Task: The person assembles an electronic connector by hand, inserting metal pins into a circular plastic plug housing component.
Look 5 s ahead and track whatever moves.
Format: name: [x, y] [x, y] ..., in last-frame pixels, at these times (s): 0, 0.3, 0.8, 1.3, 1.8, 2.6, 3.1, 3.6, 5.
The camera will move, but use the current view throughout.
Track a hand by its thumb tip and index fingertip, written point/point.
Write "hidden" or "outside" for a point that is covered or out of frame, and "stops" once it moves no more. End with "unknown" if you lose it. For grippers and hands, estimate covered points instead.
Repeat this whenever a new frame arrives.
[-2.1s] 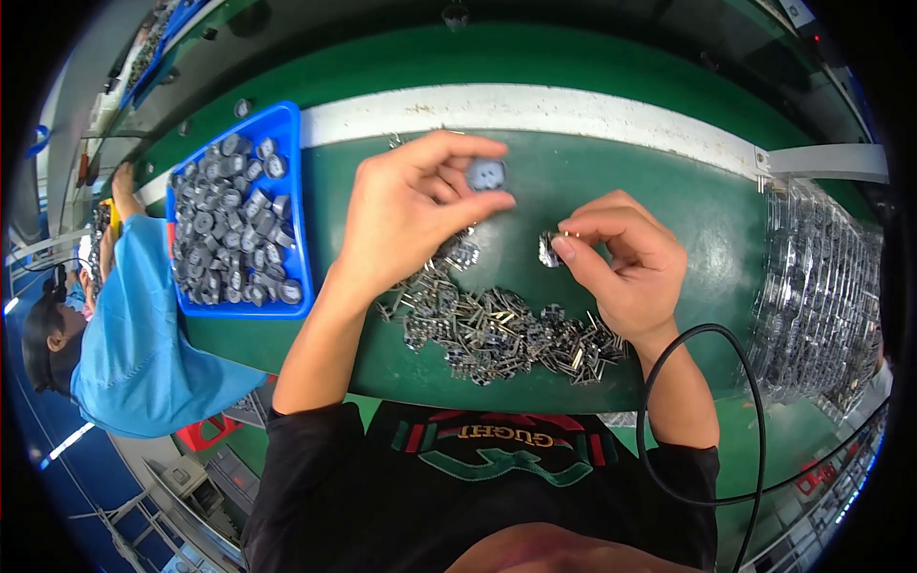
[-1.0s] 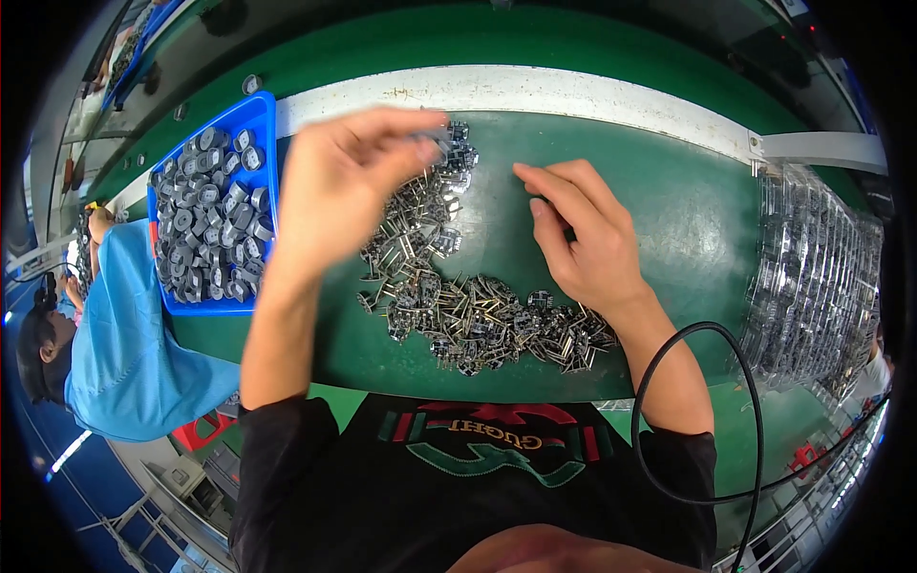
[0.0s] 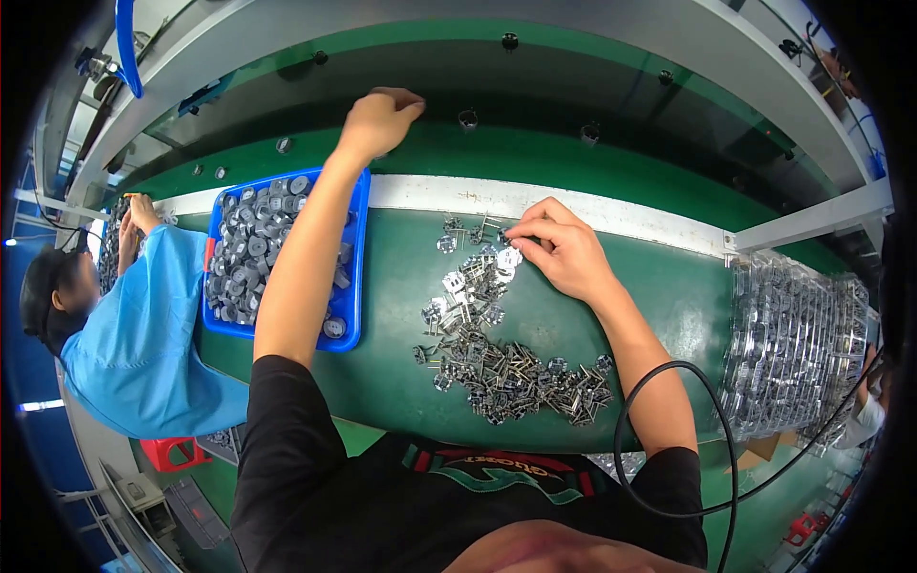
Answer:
gray round plug housing: [382, 147] [390, 143] [469, 225] [515, 254] [523, 261] [489, 238] [498, 172] [473, 117] [618, 114]
gray round plug housing: [284, 145] [284, 145] [284, 145] [284, 145] [284, 145] [284, 145] [284, 145] [284, 145] [564, 259]
metal pin insert: [504, 236] [515, 235] [586, 240] [555, 260] [528, 278] [506, 217] [494, 186] hidden hidden
left hand: [421, 109]/[417, 104] [399, 159]/[396, 141] [481, 233]/[489, 204] [512, 278]/[522, 241] [511, 292]/[523, 253] [491, 258]/[495, 230] [481, 179]/[489, 165] [468, 117]/[462, 112] [535, 289]/[541, 262]
right hand: [523, 242]/[514, 231] [528, 242]/[523, 236] [595, 239]/[591, 213] [562, 263]/[562, 241] [539, 275]/[543, 259] [549, 270]/[535, 250] [507, 229]/[494, 217] [557, 260]/[542, 249] [553, 282]/[556, 263]

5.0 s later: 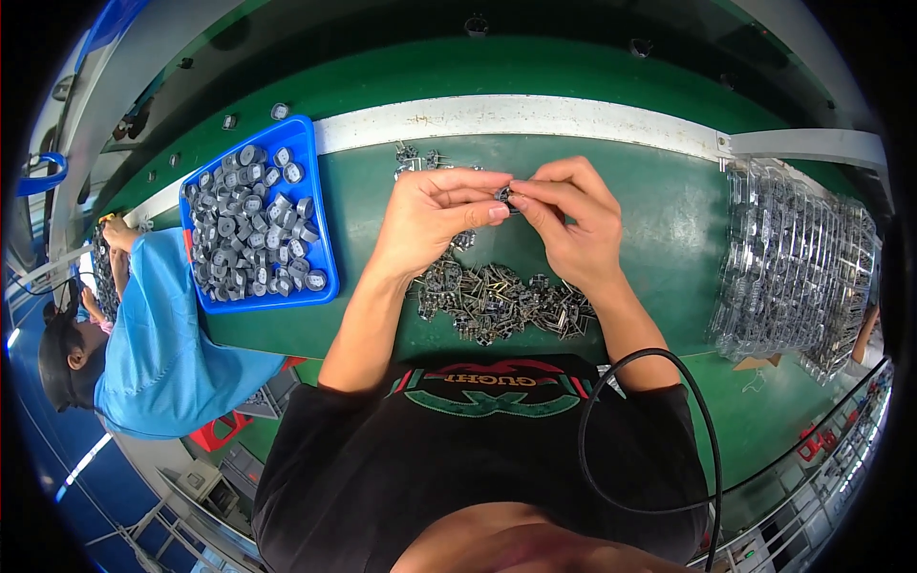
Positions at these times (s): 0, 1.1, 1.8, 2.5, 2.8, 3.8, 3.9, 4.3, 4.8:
gray round plug housing: [504, 195] [583, 16] stops
gray round plug housing: [279, 110] [279, 110] [482, 160] [492, 197] [460, 147] [450, 16] stops
gray round plug housing: [229, 122] [229, 122] [229, 122] [229, 122] [229, 122] [349, 71] [357, 73] [461, 108] [490, 178]
metal pin insert: hidden [489, 179] [520, 175] [506, 200] [460, 150] hidden hidden hidden hidden
metal pin insert: hidden hidden hidden hidden hidden [483, 181] [490, 175] [523, 185] [532, 193]
left hand: [498, 209]/[503, 177] [316, 49]/[316, 52] [485, 180]/[478, 143] [505, 219]/[501, 185] [449, 154]/[451, 129] [349, 79]/[343, 61] [357, 82]/[352, 62] [454, 134]/[453, 94] [489, 201]/[492, 155]
right hand: [517, 200]/[515, 180] [495, 177]/[492, 170] [527, 176]/[526, 154] [519, 202]/[513, 188] [523, 186]/[513, 157] [495, 195]/[491, 186] [497, 192]/[495, 183] [521, 193]/[516, 178] [539, 190]/[536, 174]

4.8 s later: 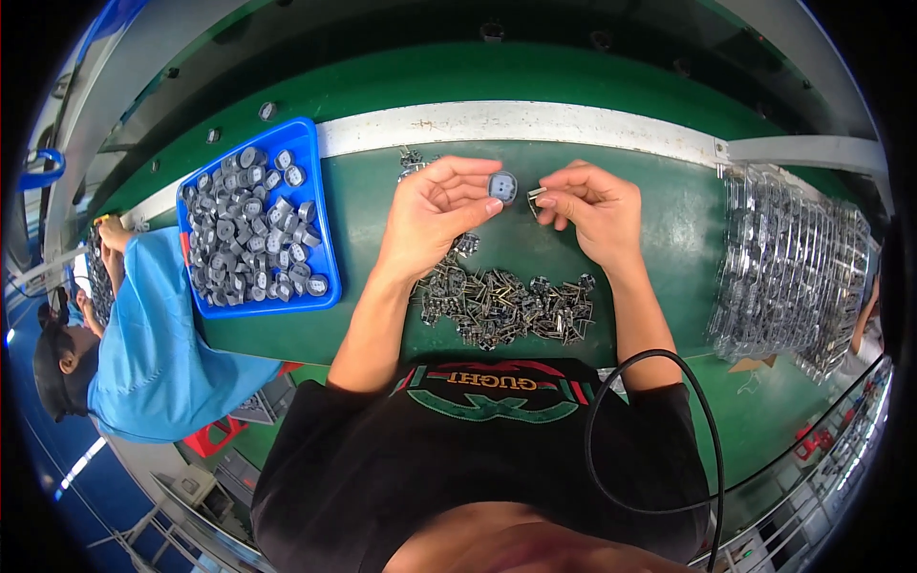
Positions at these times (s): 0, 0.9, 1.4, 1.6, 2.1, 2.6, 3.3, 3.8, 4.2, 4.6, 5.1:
gray round plug housing: [503, 186] [517, 216] [519, 227] [495, 225] [384, 109] [438, 33] [470, 35] stops
gray round plug housing: [268, 110] [268, 110] [268, 110] [268, 110] [268, 110] [268, 110] [454, 149] [424, 235] [458, 237] [465, 239] [445, 218]
metal pin insert: [536, 201] [532, 199] [521, 199] [502, 200] [406, 98] hidden hidden hidden hidden hidden hidden
metal pin insert: hidden hidden hidden hidden hidden [475, 199] [505, 218] [502, 195] [509, 197] [498, 209] [472, 197]
left hand: [494, 208]/[497, 162] [510, 217]/[509, 167] [512, 218]/[505, 170] [498, 216]/[490, 171] [402, 103]/[399, 83] [435, 26]/[427, 19] [463, 153]/[462, 118] [495, 216]/[487, 169] [497, 232]/[500, 191] [492, 231]/[486, 192] [461, 201]/[461, 174]
right hand: [543, 197]/[540, 181] [542, 202]/[543, 189] [531, 202]/[537, 194] [518, 205]/[517, 192] [494, 195]/[479, 174] [479, 211]/[478, 194] [510, 225]/[507, 215] [508, 192]/[503, 179] [514, 199]/[513, 180] [505, 210]/[510, 199] [507, 204]/[492, 190]

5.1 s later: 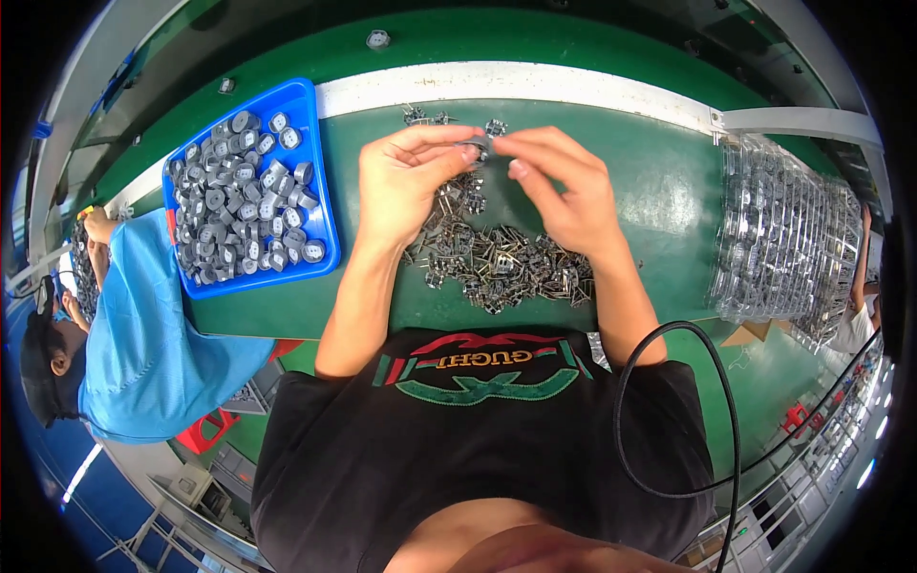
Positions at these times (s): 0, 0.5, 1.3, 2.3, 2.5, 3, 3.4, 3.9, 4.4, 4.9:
gray round plug housing: [477, 149] outside outside stops
gray round plug housing: [377, 40] [377, 40] [512, 48] [535, 144] [532, 114] outside [688, 25] stops
gray round plug housing: [226, 86] [226, 86] [226, 86] [226, 86] [226, 86] [226, 86] [354, 29] [464, 90] [444, 118] [416, 132]
metal pin insert: [496, 127] [494, 124] [505, 146] [519, 143] [496, 110] hidden hidden hidden hidden hidden
metal pin insert: hidden hidden hidden hidden hidden hidden [438, 118] [515, 148] [540, 175] [534, 158]
left hand: [472, 155]/[472, 127] outside [469, 61]/[467, 46] [510, 156]/[506, 129] [484, 107]/[481, 87] outside [361, 37]/[355, 16] [457, 98]/[443, 78] [443, 125]/[456, 103] [440, 125]/[462, 97]
right hand: [520, 157]/[507, 141] [500, 150]/[498, 126] [509, 145]/[506, 132] [528, 152]/[533, 137] [529, 147]/[522, 122] [496, 153]/[471, 130] [451, 125]/[442, 111] [518, 149]/[518, 134] [558, 150]/[576, 157] [535, 164]/[526, 149]

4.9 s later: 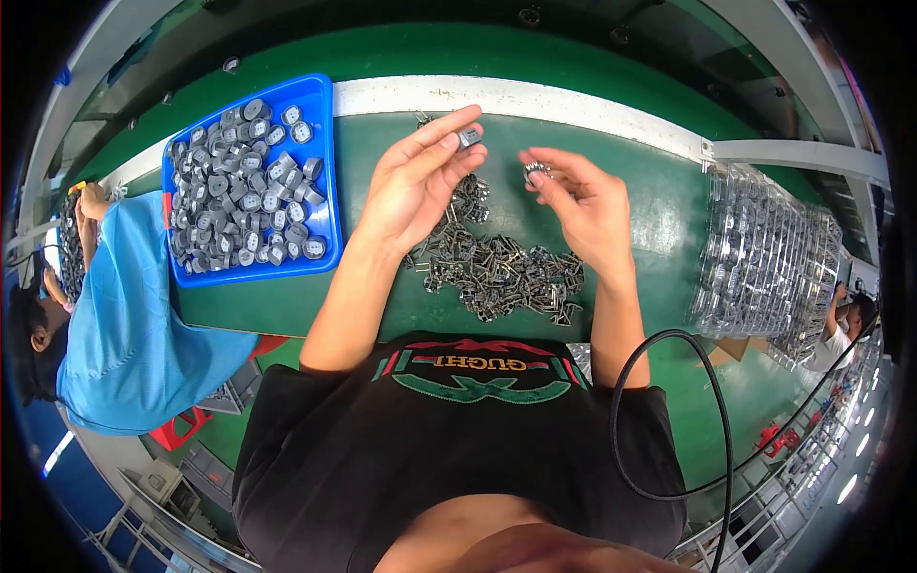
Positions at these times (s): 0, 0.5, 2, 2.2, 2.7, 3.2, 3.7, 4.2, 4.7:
gray round plug housing: [468, 136] [518, 164] outside [533, 3] stops
gray round plug housing: [231, 64] [231, 64] [231, 64] [231, 64] [379, 21] [542, 150] [539, 179] [539, 160] outside
metal pin insert: [536, 173] [524, 158] hidden hidden hidden hidden hidden hidden hidden
metal pin insert: hidden hidden hidden hidden [510, 180] [527, 166] [515, 177] [497, 160] hidden
left hand: [452, 135]/[473, 111] [488, 168]/[500, 136] [428, 2]/[427, 1] outside/[421, 0] [351, 36]/[345, 20] [497, 177]/[502, 131] [513, 200]/[510, 159] [486, 160]/[487, 135] [423, 2]/outside
right hand: [536, 179]/[530, 164] [529, 162]/[536, 141] [480, 183]/[464, 166] [488, 183]/[480, 170] [519, 176]/[515, 164] [534, 167]/[532, 154] [524, 178]/[533, 168] [525, 174]/[524, 157] [508, 197]/[500, 182]

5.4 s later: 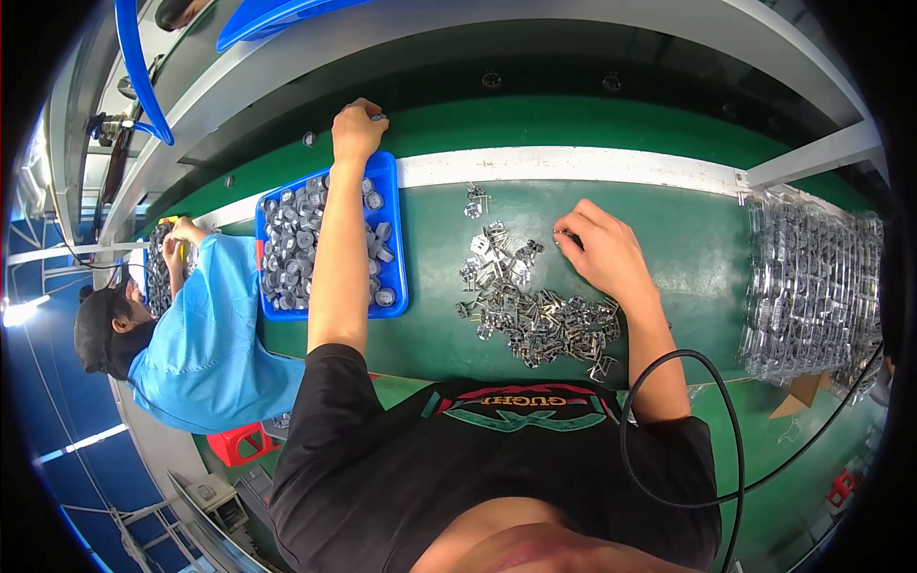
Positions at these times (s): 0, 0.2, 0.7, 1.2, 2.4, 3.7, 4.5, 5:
gray round plug housing: [378, 117] [414, 116] [566, 205] [589, 229] [481, 88] [531, 87] [531, 87] hidden
gray round plug housing: [308, 139] [308, 139] [308, 139] [308, 139] [308, 139] [529, 193] [559, 234] [552, 234]
metal pin insert: hidden hidden hidden hidden [544, 250] [567, 235] [559, 238] [548, 235]
left hand: [382, 117]/[376, 104] [415, 121]/[412, 106] [530, 209]/[547, 186] [540, 229]/[553, 210] [472, 82]/[467, 79] [512, 194]/[516, 175] [543, 249]/[548, 216] [544, 247]/[547, 219]
right hand: [564, 237]/[566, 232] [562, 236]/[564, 228] [575, 220]/[581, 210] [572, 227]/[581, 223] [560, 247]/[540, 232] [571, 236]/[562, 223] [564, 237]/[569, 229] [560, 243]/[552, 229]

